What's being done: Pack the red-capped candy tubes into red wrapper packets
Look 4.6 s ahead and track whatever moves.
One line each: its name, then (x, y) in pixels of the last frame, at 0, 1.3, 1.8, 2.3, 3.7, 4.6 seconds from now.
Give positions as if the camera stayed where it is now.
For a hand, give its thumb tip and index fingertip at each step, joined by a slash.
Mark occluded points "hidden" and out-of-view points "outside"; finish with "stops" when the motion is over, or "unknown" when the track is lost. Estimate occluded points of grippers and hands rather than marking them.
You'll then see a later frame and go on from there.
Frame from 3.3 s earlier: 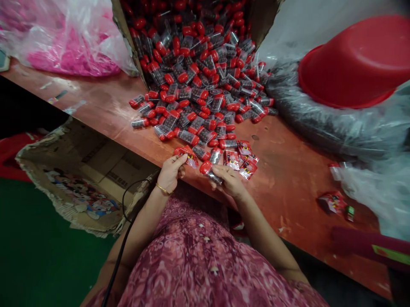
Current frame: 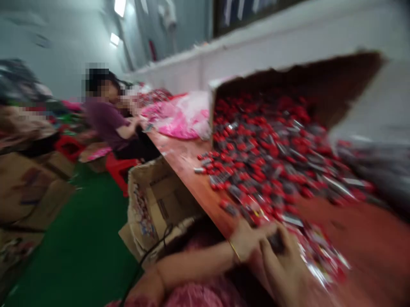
red-capped candy tube: (275, 241) (273, 233) (260, 227) hidden hidden hidden
red wrapper packet: (258, 213) (249, 217) (243, 226) hidden (165, 203) (165, 203)
left hand: (277, 230)/(274, 228) (272, 225)/(273, 228) (268, 230)/(265, 240) unknown
right hand: (261, 234)/(263, 217) (269, 232)/(269, 230) (261, 234)/(267, 244) (329, 271)/(337, 272) outside (332, 263)/(318, 263)

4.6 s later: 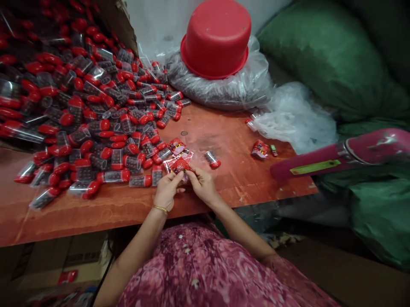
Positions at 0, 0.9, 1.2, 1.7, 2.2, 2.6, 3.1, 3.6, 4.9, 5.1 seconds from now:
red-capped candy tube: (212, 159) (205, 190) (197, 189) (191, 184) (183, 188) (174, 185) (139, 198) hidden hidden hidden
red wrapper packet: (181, 167) (184, 168) (188, 171) (181, 168) (173, 170) (170, 168) (150, 182) (26, 288) stops
left hand: (188, 171)/(184, 176) (183, 172)/(183, 176) (185, 176)/(184, 180) (185, 179)/(181, 175) (182, 177)/(182, 178) (172, 177)/(179, 183) (149, 193)/(156, 196) (71, 213)/(89, 208) (173, 176)/(170, 171) (174, 175)/(172, 178)
right hand: (187, 172)/(185, 178) (211, 188)/(206, 189) (204, 187)/(200, 190) (195, 184)/(191, 184) (185, 186)/(183, 185) (176, 183)/(175, 182) (154, 196)/(161, 195) (174, 177)/(175, 169) (182, 175)/(180, 174) (183, 177)/(179, 175)

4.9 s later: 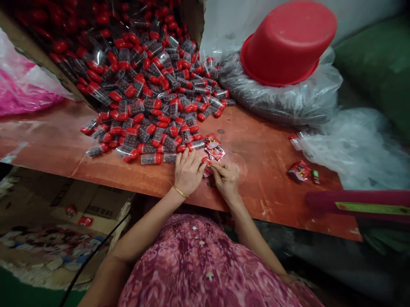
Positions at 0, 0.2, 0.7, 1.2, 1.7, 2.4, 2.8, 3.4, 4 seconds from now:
red-capped candy tube: (151, 159) (151, 159) (151, 159) (147, 172) (169, 174) (179, 186) (180, 182) (178, 177) (175, 172)
red wrapper packet: (207, 166) (206, 163) (183, 173) (134, 174) (151, 169) (166, 173) (169, 168) stops
left hand: (205, 165)/(202, 159) (208, 163)/(203, 166) (183, 175)/(183, 183) (125, 174)/(129, 181) (142, 166)/(145, 174) (162, 169)/(163, 178) (175, 176)/(172, 171) (175, 174)/(172, 170) (174, 170)/(180, 173)
right hand: (213, 167)/(209, 166) (215, 169)/(211, 166) (189, 177)/(192, 188) (155, 168)/(151, 166) (168, 179)/(179, 175) (180, 186)/(180, 186) (180, 184)/(180, 182) (180, 180)/(181, 178) (177, 177)/(179, 174)

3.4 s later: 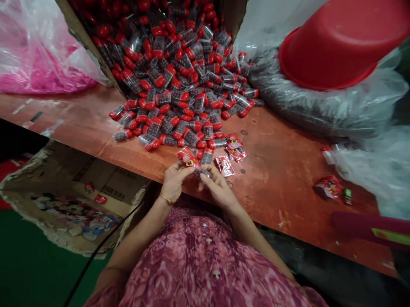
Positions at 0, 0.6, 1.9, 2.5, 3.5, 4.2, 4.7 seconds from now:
red wrapper packet: (188, 158) (188, 159) (133, 155) stops
red-capped candy tube: (192, 153) (192, 153) (192, 153) (192, 153) (186, 166) (190, 160) (202, 175)
red wrapper packet: hidden hidden (222, 165) (224, 165) (167, 160) (170, 158) (186, 162)
left hand: (198, 168)/(193, 163) (198, 164)/(201, 167) (191, 161)/(194, 153) (225, 169)/(221, 163) (164, 156)/(163, 162) (166, 154)/(165, 160) (186, 157)/(183, 163)
right hand: (201, 174)/(201, 173) (198, 172)/(200, 169) (226, 164)/(223, 164) (226, 169)/(223, 163) (192, 164)/(184, 159) (193, 165)/(194, 163) (204, 176)/(197, 174)

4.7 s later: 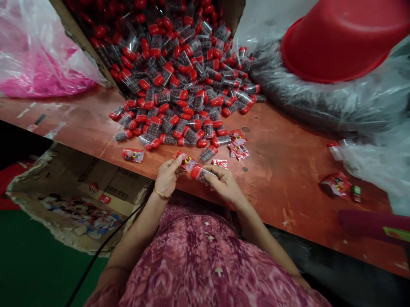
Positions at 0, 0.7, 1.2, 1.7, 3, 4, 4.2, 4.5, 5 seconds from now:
red-capped candy tube: (202, 174) (201, 169) (200, 167) (178, 164) hidden hidden hidden hidden hidden
red wrapper packet: (185, 161) (185, 159) (185, 157) (171, 161) (115, 182) stops
red-capped candy tube: hidden hidden hidden hidden hidden (172, 153) (171, 153) (186, 166) (191, 165)
red wrapper packet: hidden hidden hidden (220, 168) (219, 166) (182, 170) (160, 168) (154, 164) (162, 164)
left hand: (185, 156)/(183, 162) (193, 161)/(191, 163) (195, 160)/(196, 163) (178, 160)/(180, 163) (175, 156)/(178, 144) (186, 170)/(186, 173) (162, 163)/(161, 169) (154, 160)/(155, 165) (164, 159)/(164, 164)
right hand: (204, 175)/(197, 173) (196, 169)/(196, 170) (195, 166)/(199, 167) (185, 169)/(189, 167) (222, 166)/(220, 164) (190, 174)/(190, 179) (175, 158)/(175, 149) (194, 166)/(184, 163) (189, 171)/(198, 162)

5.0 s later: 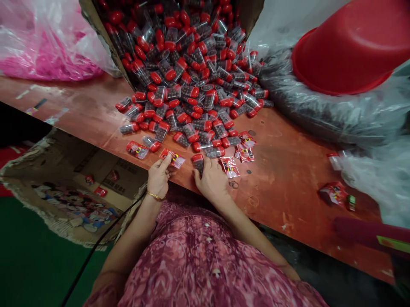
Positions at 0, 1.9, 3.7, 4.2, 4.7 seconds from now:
red wrapper packet: (172, 159) (197, 154) (98, 193) hidden hidden
left hand: (174, 154)/(171, 159) (205, 160)/(201, 162) unknown
right hand: (195, 169)/(204, 160) (209, 168)/(208, 166) (201, 177)/(196, 177) (157, 160)/(152, 148) (170, 138)/(167, 130)

